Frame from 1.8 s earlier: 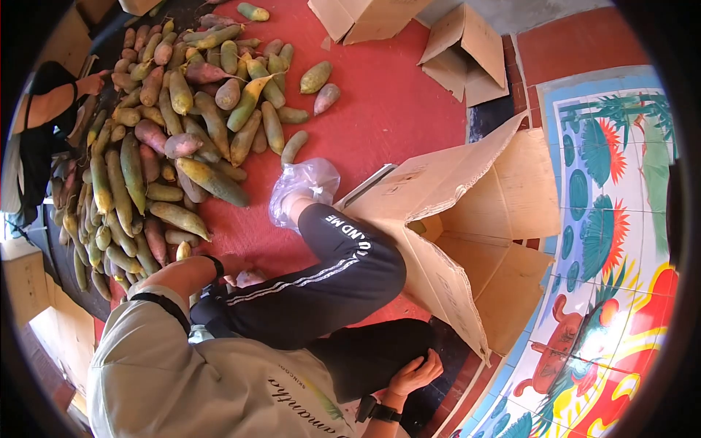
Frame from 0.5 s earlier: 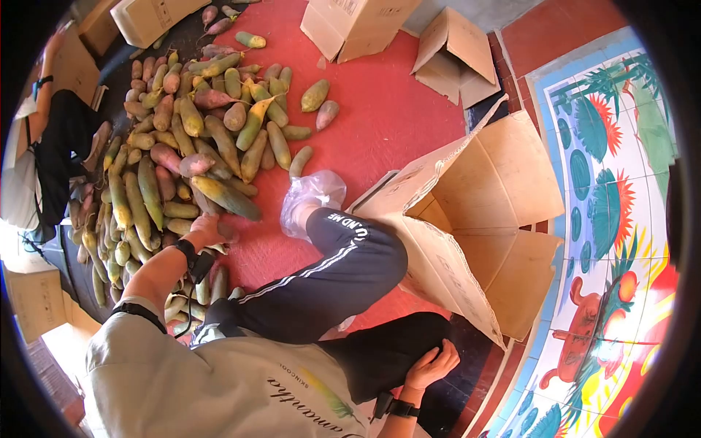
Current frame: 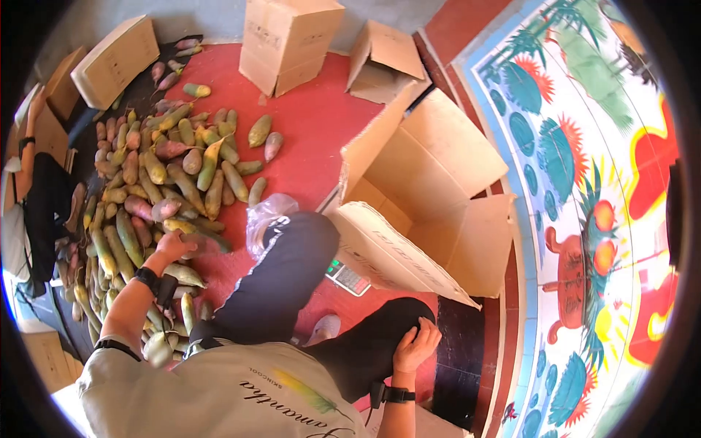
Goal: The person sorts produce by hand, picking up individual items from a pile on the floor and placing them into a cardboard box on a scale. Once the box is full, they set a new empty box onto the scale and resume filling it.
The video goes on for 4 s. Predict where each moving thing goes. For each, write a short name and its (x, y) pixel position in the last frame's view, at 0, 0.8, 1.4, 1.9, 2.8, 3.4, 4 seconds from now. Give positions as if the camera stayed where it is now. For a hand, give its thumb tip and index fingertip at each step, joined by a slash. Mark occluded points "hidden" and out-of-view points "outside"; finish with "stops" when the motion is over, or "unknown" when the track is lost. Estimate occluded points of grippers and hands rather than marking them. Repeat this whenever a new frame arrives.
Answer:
large purple-pink radish: (195, 245) (394, 167) (406, 205) hidden hidden hidden hidden
left hand: (195, 247)/(181, 232) (373, 171)/(369, 130) (400, 215)/(407, 188) (399, 198)/(391, 192) (327, 164)/(341, 148) (197, 238)/(195, 232) (174, 249)/(168, 231)
right hand: (416, 328)/(422, 319) (445, 326)/(463, 319) (453, 297)/(476, 290) (456, 289)/(471, 288) (449, 311)/(475, 307) (427, 311)/(441, 302) unknown

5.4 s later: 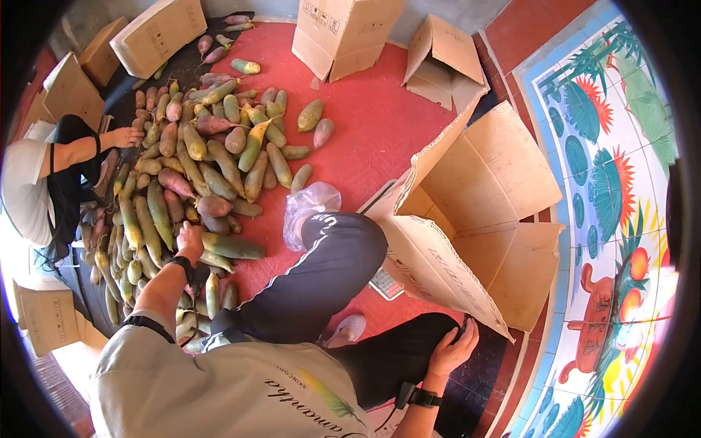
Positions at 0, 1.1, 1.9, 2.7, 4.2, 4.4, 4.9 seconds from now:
short reddish radish: (214, 206) (228, 219) (330, 213) hidden hidden hidden hidden
left hand: (197, 245)/(195, 229) (220, 233)/(213, 208) (285, 178)/(276, 141) (461, 213)/(464, 183) (206, 248)/(202, 229) (204, 250)/(201, 230) (205, 253)/(200, 236)

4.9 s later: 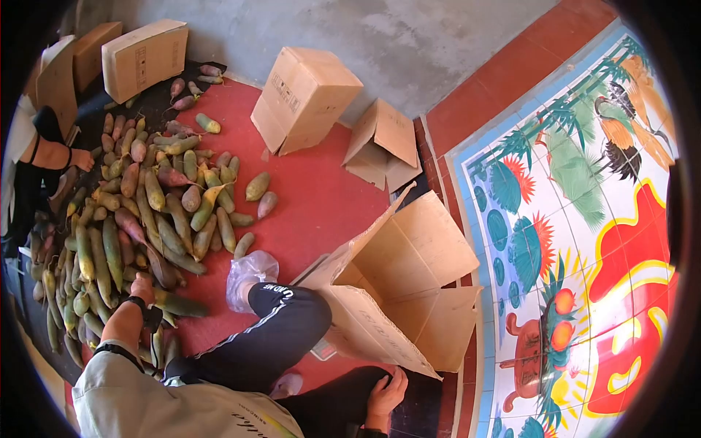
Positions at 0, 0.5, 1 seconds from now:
long green-yellow radish: (176, 303) (184, 313) (195, 310)
left hand: (150, 301)/(146, 283) (174, 326)/(163, 306) (189, 319)/(180, 302)

